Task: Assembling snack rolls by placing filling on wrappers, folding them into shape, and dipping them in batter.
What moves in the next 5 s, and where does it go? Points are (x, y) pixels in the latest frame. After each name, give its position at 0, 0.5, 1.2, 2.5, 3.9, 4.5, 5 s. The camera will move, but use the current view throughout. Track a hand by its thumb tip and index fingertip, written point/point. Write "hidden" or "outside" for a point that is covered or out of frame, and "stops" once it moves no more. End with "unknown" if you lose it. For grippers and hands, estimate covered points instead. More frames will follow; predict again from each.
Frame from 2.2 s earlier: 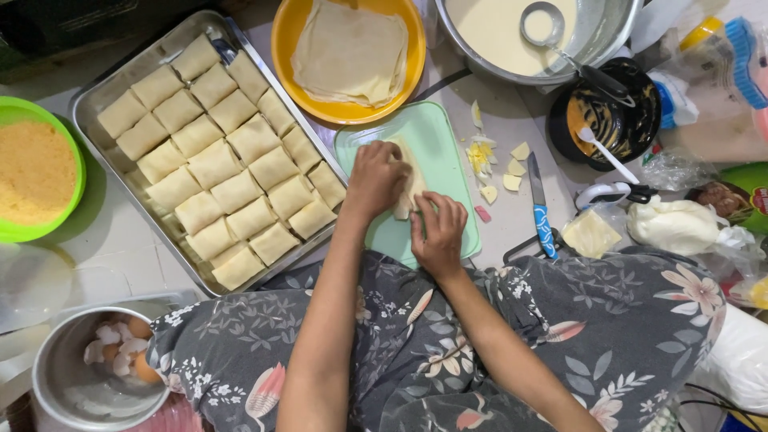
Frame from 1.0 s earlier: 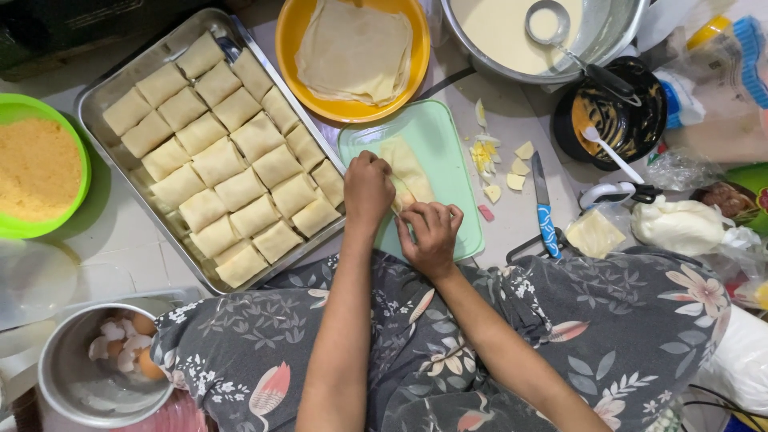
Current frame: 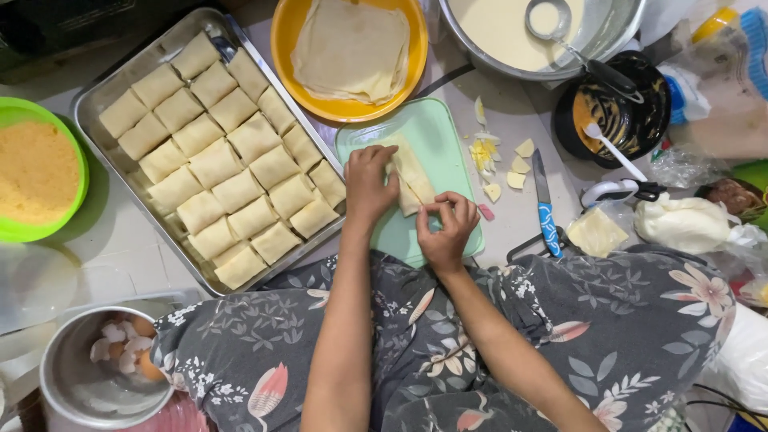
left hand: (392, 176)/(397, 150) (401, 179)/(392, 154) (410, 169)/(406, 147) (383, 151)/(395, 135) (392, 181)/(397, 163) (413, 218)/(411, 190) (414, 210)/(411, 191)
right hand: (424, 206)/(428, 213) (423, 212)/(426, 201) (420, 209)/(418, 200) (404, 212)/(413, 201) (420, 198)/(423, 196) (432, 208)/(424, 196) (429, 192)/(424, 187)

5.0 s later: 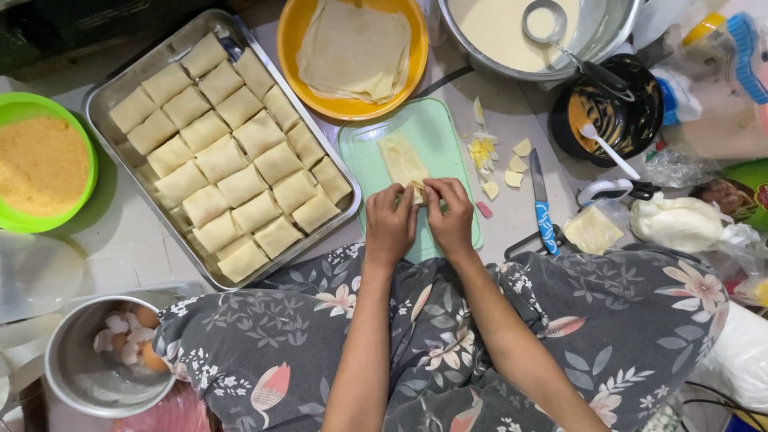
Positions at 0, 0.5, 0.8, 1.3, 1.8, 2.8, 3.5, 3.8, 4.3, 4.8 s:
left hand: (414, 205)/(412, 186) (411, 204)/(407, 187) (415, 208)/(410, 189) (417, 201)/(412, 191) (413, 209)/(407, 197) (417, 212)/(420, 196) (386, 140)/(381, 138) (383, 136)/(381, 133) (396, 126)/(398, 118) (395, 115)/(394, 110)
right hand: (429, 187)/(424, 181) (433, 194)/(432, 183) (423, 203)/(432, 184) (435, 185)/(437, 181) (430, 207)/(423, 201) (420, 154)/(416, 145) (402, 137)/(405, 135) (408, 130)/(410, 126) (421, 138)/(418, 127) (420, 135)/(413, 118)

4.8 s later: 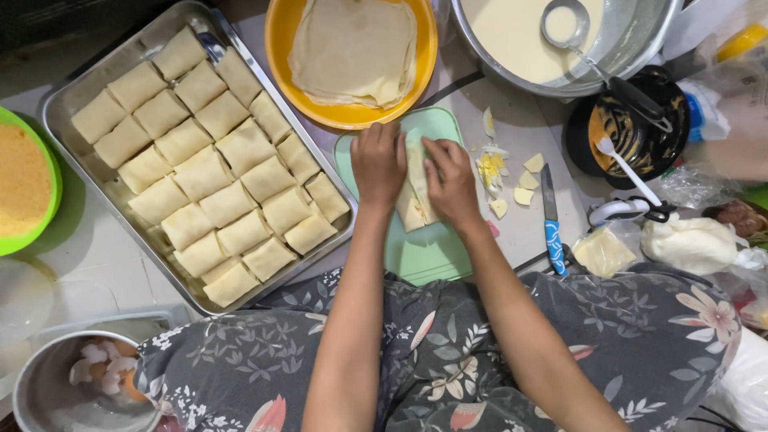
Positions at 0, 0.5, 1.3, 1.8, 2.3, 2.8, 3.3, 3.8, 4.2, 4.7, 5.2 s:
filled wrapper roll: (415, 186) (412, 193) (406, 186) (404, 184) (398, 173) (400, 168) (401, 171) (397, 159) (391, 146) (388, 141) (424, 227)
left hand: (401, 134)/(399, 128) (407, 232)/(413, 222) (411, 233)/(413, 213) (404, 215)/(405, 198) (391, 187)/(395, 178) (397, 188)/(392, 175) (393, 191)/(393, 166) (395, 177)/(382, 154) (371, 174)/(353, 156) (387, 183)/(368, 164) (417, 235)/(383, 216)
right hand: (429, 159)/(421, 140) (444, 237)/(438, 220) (439, 223)/(419, 204) (427, 206)/(409, 194) (416, 175)/(401, 168) (421, 164)/(416, 159) (418, 181)/(401, 163) (407, 162)/(401, 144) (406, 146)/(412, 117) (399, 155)/(387, 131) (433, 226)/(422, 215)

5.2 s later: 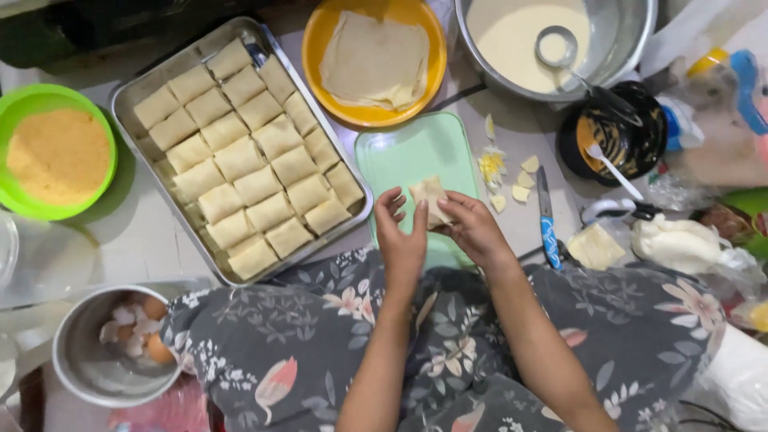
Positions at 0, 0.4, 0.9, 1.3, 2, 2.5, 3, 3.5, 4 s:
filled wrapper roll: (430, 200) (436, 294) (437, 338) (428, 341) (410, 349) (438, 323) (419, 328) (383, 312) (310, 221)
left hand: (423, 205)/(395, 189) (429, 271)/(433, 252) (408, 308)/(421, 284) (417, 312)/(415, 282) (421, 330)/(404, 297) (401, 321)/(381, 282) (407, 314)/(397, 287) (373, 305)/(361, 282) (305, 216)/(295, 206)
right hand: (437, 199)/(428, 192) (444, 287)/(440, 268) (442, 349)/(438, 306) (449, 362)/(436, 312) (465, 320)/(437, 306) (459, 323)/(446, 287) (438, 324)/(429, 292) (398, 302)/(398, 283) (333, 217)/(338, 203)

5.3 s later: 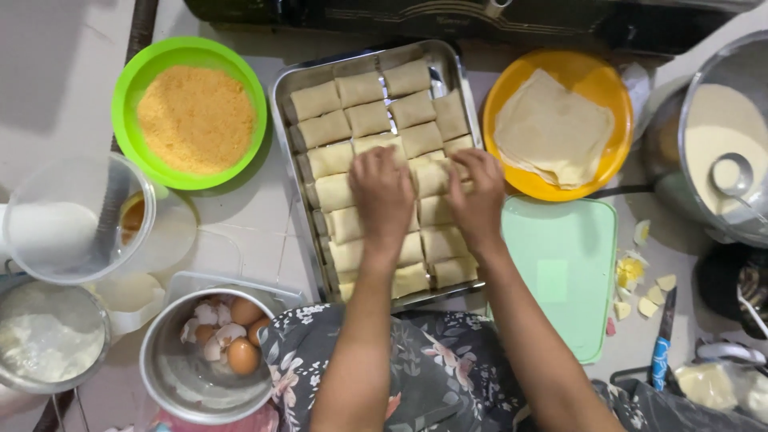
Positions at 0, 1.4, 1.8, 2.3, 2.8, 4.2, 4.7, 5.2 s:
orange plate: (557, 125) (548, 244) (524, 276) (530, 283) (535, 283) (563, 135) stops
stack of wrappers: (553, 130) (547, 246) (521, 278) (535, 291) (548, 292) (558, 139) stops
single thin wrapper: (553, 127) (545, 240) (508, 258) (508, 259) (484, 256) (568, 415) outside (600, 334)
left hand: (404, 168)/(396, 149) (635, 345)/(625, 328) (630, 353)/(611, 340) (548, 298)/(541, 297) (508, 277)/(506, 258) outside outside (601, 428)/(587, 408)
right hand: (451, 167)/(453, 156) (589, 333)/(595, 340) (576, 367)/(579, 377) (592, 378)/(589, 382) (606, 376)/(602, 379) outside/(585, 375) outside (703, 412)/(690, 389)

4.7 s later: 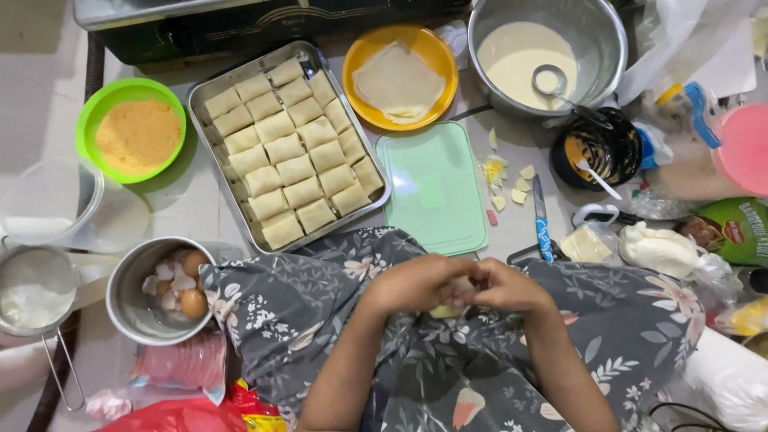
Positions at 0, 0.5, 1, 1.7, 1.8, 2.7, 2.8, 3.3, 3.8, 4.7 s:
single thin wrapper: (454, 298) (486, 226) (470, 233) (447, 193) (449, 175) (435, 192) (433, 191) (440, 182) (452, 185) (436, 187)
left hand: (460, 292)/(480, 280) (431, 246)/(435, 247) (453, 245)/(449, 239) (424, 193)/(413, 183) (430, 176)/(418, 165) (425, 227)/(405, 218) (422, 228)/(408, 223) (423, 198)/(418, 198) (420, 183)/(410, 172) (414, 230)/(411, 224)
right hand: (449, 310)/(460, 304) (505, 218)/(498, 208) (492, 226)/(486, 212) (474, 188)/(477, 186) (478, 179)/(481, 177) (468, 202)/(477, 197) (466, 203)/(474, 201) (474, 176)/(481, 166) (484, 169)/(485, 161) (507, 218)/(503, 210)

